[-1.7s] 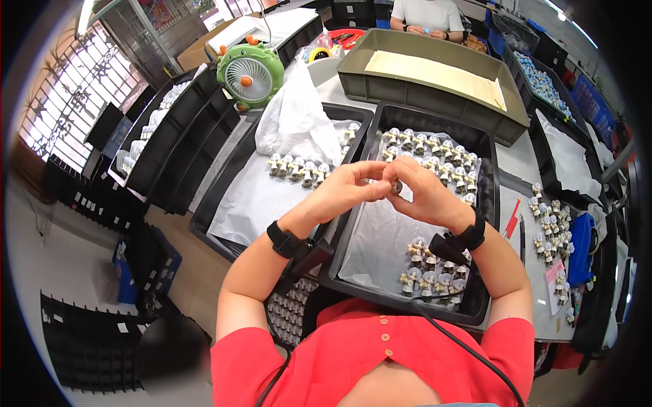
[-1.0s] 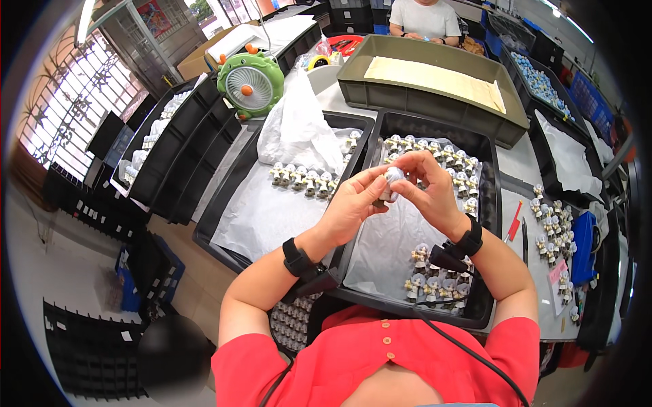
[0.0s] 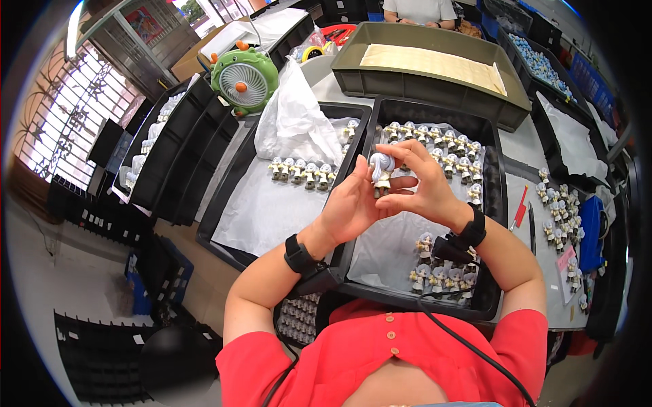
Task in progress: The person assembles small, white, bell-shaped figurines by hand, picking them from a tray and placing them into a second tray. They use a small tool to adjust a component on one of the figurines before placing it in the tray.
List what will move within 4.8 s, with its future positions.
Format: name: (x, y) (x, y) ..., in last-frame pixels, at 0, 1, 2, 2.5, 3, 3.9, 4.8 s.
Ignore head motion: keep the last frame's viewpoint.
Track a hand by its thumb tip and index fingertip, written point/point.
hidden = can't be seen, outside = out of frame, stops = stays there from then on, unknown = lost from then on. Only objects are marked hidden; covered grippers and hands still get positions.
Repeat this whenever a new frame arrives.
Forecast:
white and gold figurine: (381, 173) (390, 164) (267, 162) (268, 164) (263, 166) stops
white and gold figurine: hidden hidden hidden hidden hidden (457, 223) (409, 190)
white tissue liner sheet: (267, 209) (267, 209) (267, 209) (267, 209) (275, 220) (275, 211) (275, 211)
left hand: (359, 155)/(399, 159) (386, 180)/(384, 160) (264, 162)/(260, 157) (265, 163)/(264, 161) (290, 213)/(287, 177) (269, 258)/(273, 243) (267, 264)/(276, 244)
right hand: (381, 205)/(380, 149) (394, 166)/(390, 152) (396, 176)/(388, 161) (395, 178)/(388, 167) (397, 178)/(391, 169) (442, 236)/(443, 213) (411, 202)/(411, 172)

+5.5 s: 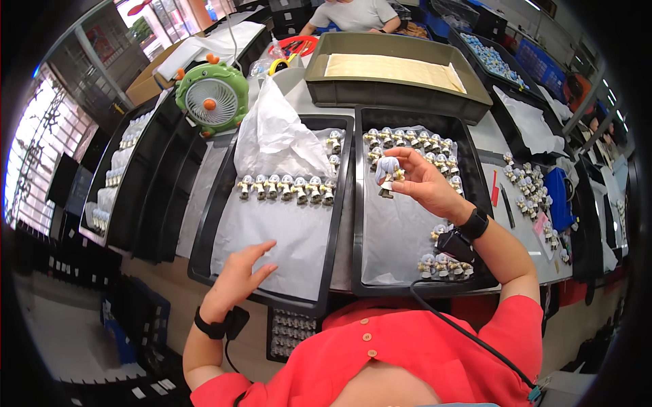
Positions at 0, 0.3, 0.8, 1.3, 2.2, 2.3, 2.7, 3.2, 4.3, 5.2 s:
white and gold figurine: (387, 176) (393, 190) (387, 176) (387, 191) (387, 195) (386, 196) (289, 178) (287, 259) (318, 244) (318, 247)
white tissue liner sheet: (277, 232) (277, 232) (277, 232) (277, 232) (277, 232) (277, 232) (277, 232) (277, 232) (277, 232) (271, 244)
left hand: (277, 268)/(274, 243) (366, 243)/(369, 201) (391, 190)/(378, 164) (355, 174)/(385, 178) (360, 173)/(390, 174) (357, 174)/(387, 177) (284, 163)/(293, 179) (306, 241)/(297, 257) (322, 247)/(311, 237) (304, 299)/(290, 294)
right hand: (393, 186)/(383, 155) (402, 195)/(383, 162) (384, 193)/(380, 166) (387, 219)/(381, 168) (386, 226)/(383, 169) (386, 224)/(383, 169) (394, 204)/(389, 155) (392, 194)/(384, 171) (393, 193)/(386, 183) (396, 198)/(388, 188)

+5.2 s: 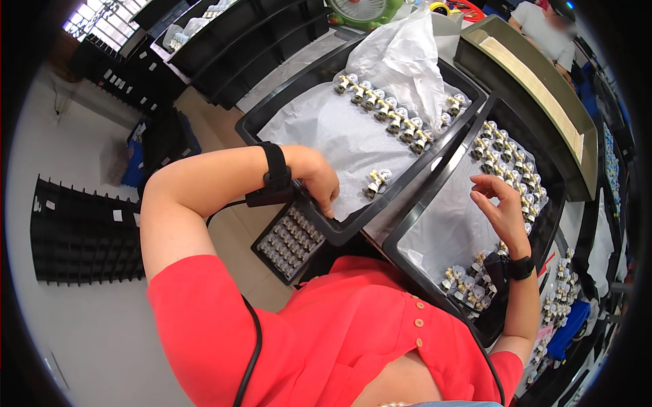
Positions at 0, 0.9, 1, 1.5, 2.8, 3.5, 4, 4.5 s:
white and gold figurine: (452, 277) (452, 277) (452, 277) (452, 277) (468, 221) (499, 178) stops
white tissue liner sheet: (336, 148) (336, 148) (337, 147) (345, 133) stops
left hand: (328, 219)/(318, 206) (316, 204)/(317, 193) (317, 199)/(307, 190) (374, 184)/(374, 163) (476, 211)/(482, 183) (476, 184)/(485, 155) (473, 179)/(481, 155) (466, 147)/(479, 153)
right hand: (476, 195)/(475, 181) (470, 203)/(469, 186) (469, 210)/(469, 195) (428, 266)/(427, 246) (470, 236)/(475, 214) (479, 189)/(498, 161) (480, 186)/(493, 165) (463, 200)/(492, 172)

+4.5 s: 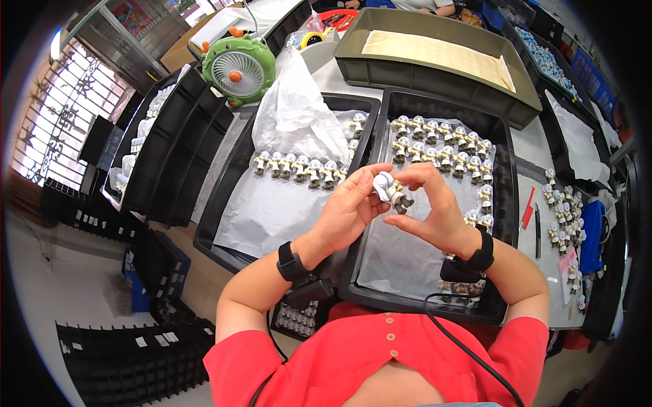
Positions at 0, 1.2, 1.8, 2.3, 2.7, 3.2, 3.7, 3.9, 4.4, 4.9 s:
white and gold figurine: (390, 191) (301, 191) (303, 236) stops
white and gold figurine: (452, 248) (452, 248) (452, 248) (446, 253) (441, 257) (454, 216) (406, 177) (397, 170) (393, 172) (392, 174)
left hand: (366, 171)/(388, 164) (309, 194)/(301, 179) (307, 237)/(304, 221) (309, 227)/(309, 206) (340, 231)/(326, 219) (362, 314)/(367, 296) (394, 215)/(392, 179) (388, 185)/(389, 162) (379, 183)/(381, 154) (381, 183)/(380, 149)
right hand: (391, 217)/(398, 179) (402, 197)/(397, 185) (403, 195)/(398, 186) (418, 285)/(408, 273) (461, 283)/(448, 264) (457, 235)/(450, 223) (435, 163)/(417, 157) (427, 162)/(414, 154) (411, 190)/(412, 167) (408, 193)/(411, 166)

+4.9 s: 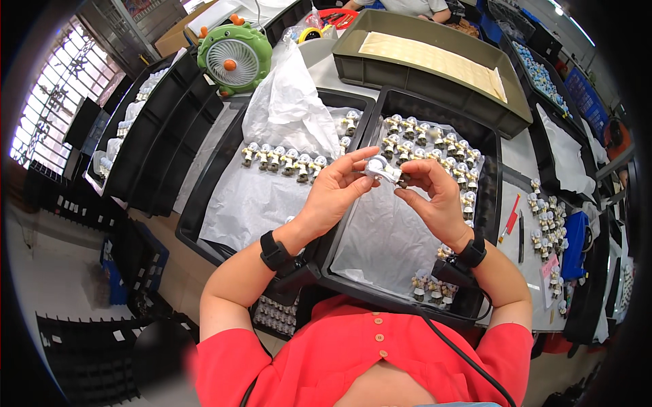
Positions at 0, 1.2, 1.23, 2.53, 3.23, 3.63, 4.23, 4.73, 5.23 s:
white and gold figurine: (386, 172) (381, 180) (381, 180) (383, 179) (387, 181) (386, 189) (344, 185) (273, 217) (277, 223)
left hand: (374, 180)/(375, 147) (365, 169)/(375, 153) (365, 169)/(374, 154) (368, 170)/(373, 158) (378, 182)/(392, 176) (373, 174)/(401, 174) (344, 176)/(349, 167) (285, 215)/(274, 211) (277, 223)/(273, 215)
right hand: (400, 192)/(404, 166) (396, 196)/(390, 160) (396, 196)/(390, 161) (401, 188)/(384, 170) (391, 216)/(386, 211) (383, 217)/(396, 166) (388, 214)/(389, 176) (396, 195)/(391, 184) (395, 196)/(389, 188)

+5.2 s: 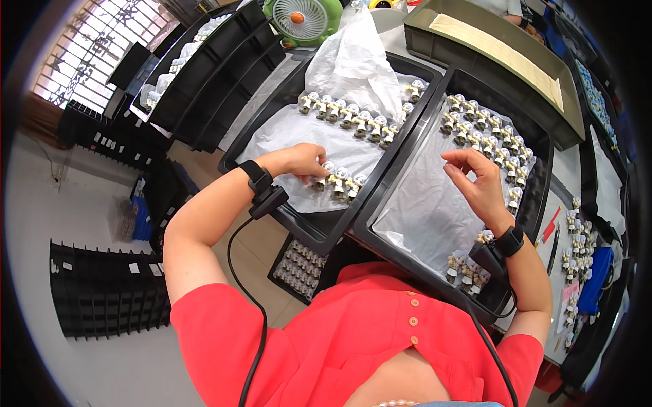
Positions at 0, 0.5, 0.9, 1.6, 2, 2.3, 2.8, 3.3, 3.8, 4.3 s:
white and gold figurine: (454, 267) (454, 267) (454, 267) (455, 263) (455, 264) (450, 266) (449, 162) (449, 152) stops
white tissue liner sheet: (311, 138) (310, 155) (305, 149) stops
left hand: (324, 175)/(321, 166) (303, 194)/(296, 186) (321, 183)/(318, 179) (332, 171)/(338, 157) (341, 179)/(339, 156) (345, 161)/(345, 136) (440, 168)/(447, 137) (442, 163)/(449, 136) (432, 147)/(444, 134) (434, 149)/(438, 135)
right hand: (450, 168)/(446, 159) (438, 202)/(436, 192) (456, 245)/(452, 225) (463, 272)/(458, 249) (457, 275)/(456, 250) (454, 273)/(452, 248) (444, 179)/(452, 149) (443, 170)/(447, 138) (447, 165)/(448, 141) (443, 165)/(451, 138)

